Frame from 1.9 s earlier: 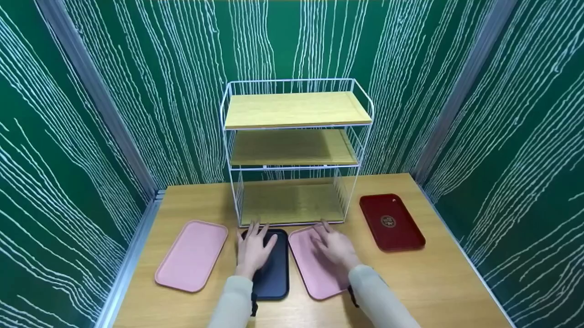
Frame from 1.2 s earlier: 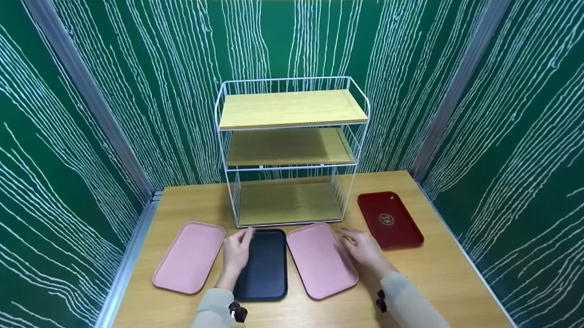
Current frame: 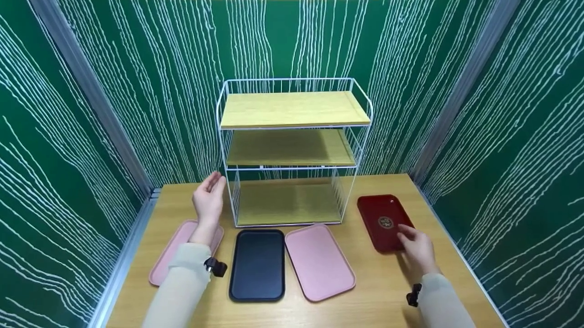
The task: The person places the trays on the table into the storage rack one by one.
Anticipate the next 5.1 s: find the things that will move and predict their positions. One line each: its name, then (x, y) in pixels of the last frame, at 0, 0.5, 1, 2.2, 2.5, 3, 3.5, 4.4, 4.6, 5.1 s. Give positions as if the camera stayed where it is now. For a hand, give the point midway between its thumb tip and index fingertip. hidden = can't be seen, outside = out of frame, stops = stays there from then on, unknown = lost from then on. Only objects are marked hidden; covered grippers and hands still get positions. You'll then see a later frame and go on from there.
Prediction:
left hand: (231, 172) (232, 154) (236, 144) stops
right hand: (410, 227) (429, 230) (432, 236) (430, 240) stops

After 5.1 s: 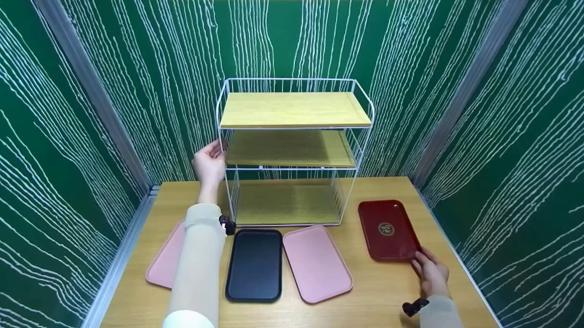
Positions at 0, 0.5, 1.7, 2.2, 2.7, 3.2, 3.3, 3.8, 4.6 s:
dark red tray with gold emblem: (389, 230) (391, 226) (405, 189) (409, 169) (417, 153) (410, 132) (406, 130) (378, 122) (334, 122)
right hand: (430, 248) (431, 246) (442, 217) (447, 202) (455, 188) (447, 172) (444, 170) (420, 162) (382, 154)

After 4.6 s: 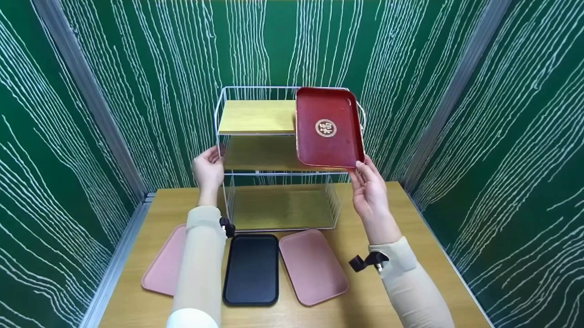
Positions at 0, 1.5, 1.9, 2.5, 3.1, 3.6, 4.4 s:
dark red tray with gold emblem: (328, 128) (325, 128) (325, 127) (323, 125) (321, 120) (319, 116) (318, 116)
right hand: (373, 157) (369, 143) (367, 142) (366, 138) (363, 133) (358, 129) (359, 130)

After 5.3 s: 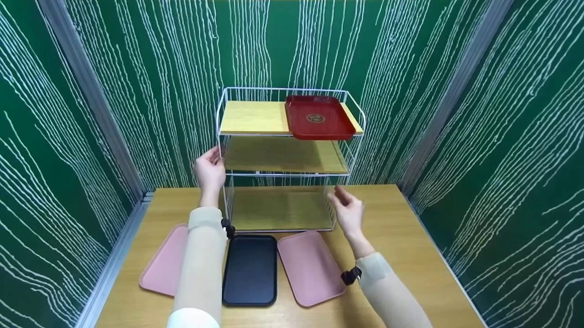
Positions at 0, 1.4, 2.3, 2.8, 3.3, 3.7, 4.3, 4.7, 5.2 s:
right hand: (344, 189) (338, 234) (348, 249) (350, 258) (350, 268) (351, 273) stops

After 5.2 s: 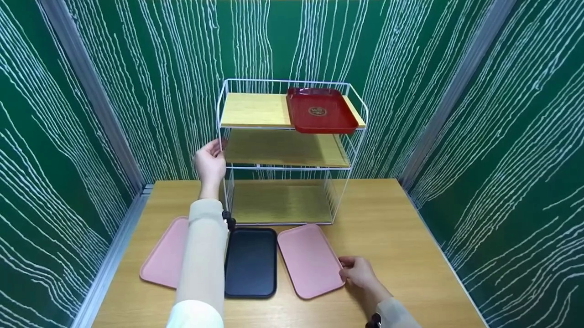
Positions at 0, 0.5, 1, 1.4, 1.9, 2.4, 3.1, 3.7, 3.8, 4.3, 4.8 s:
pink tray: (311, 261) (313, 261) (314, 261) (314, 261) (318, 258) (318, 250) (315, 242) (311, 231) (311, 227) (308, 216) (306, 208)
right hand: (353, 266) (353, 264) (354, 263) (354, 262) (358, 260) (357, 255) (355, 246) (354, 234) (354, 232) (351, 221) (349, 213)

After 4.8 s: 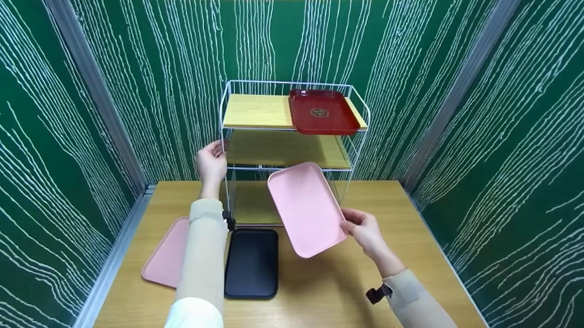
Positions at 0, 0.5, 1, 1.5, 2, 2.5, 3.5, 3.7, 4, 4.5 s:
pink tray: (308, 209) (308, 189) (318, 165) (319, 160) (319, 161) (320, 161) (319, 155) stops
right hand: (351, 214) (351, 199) (356, 182) (358, 175) (361, 172) (356, 178) (355, 172) (354, 171) stops

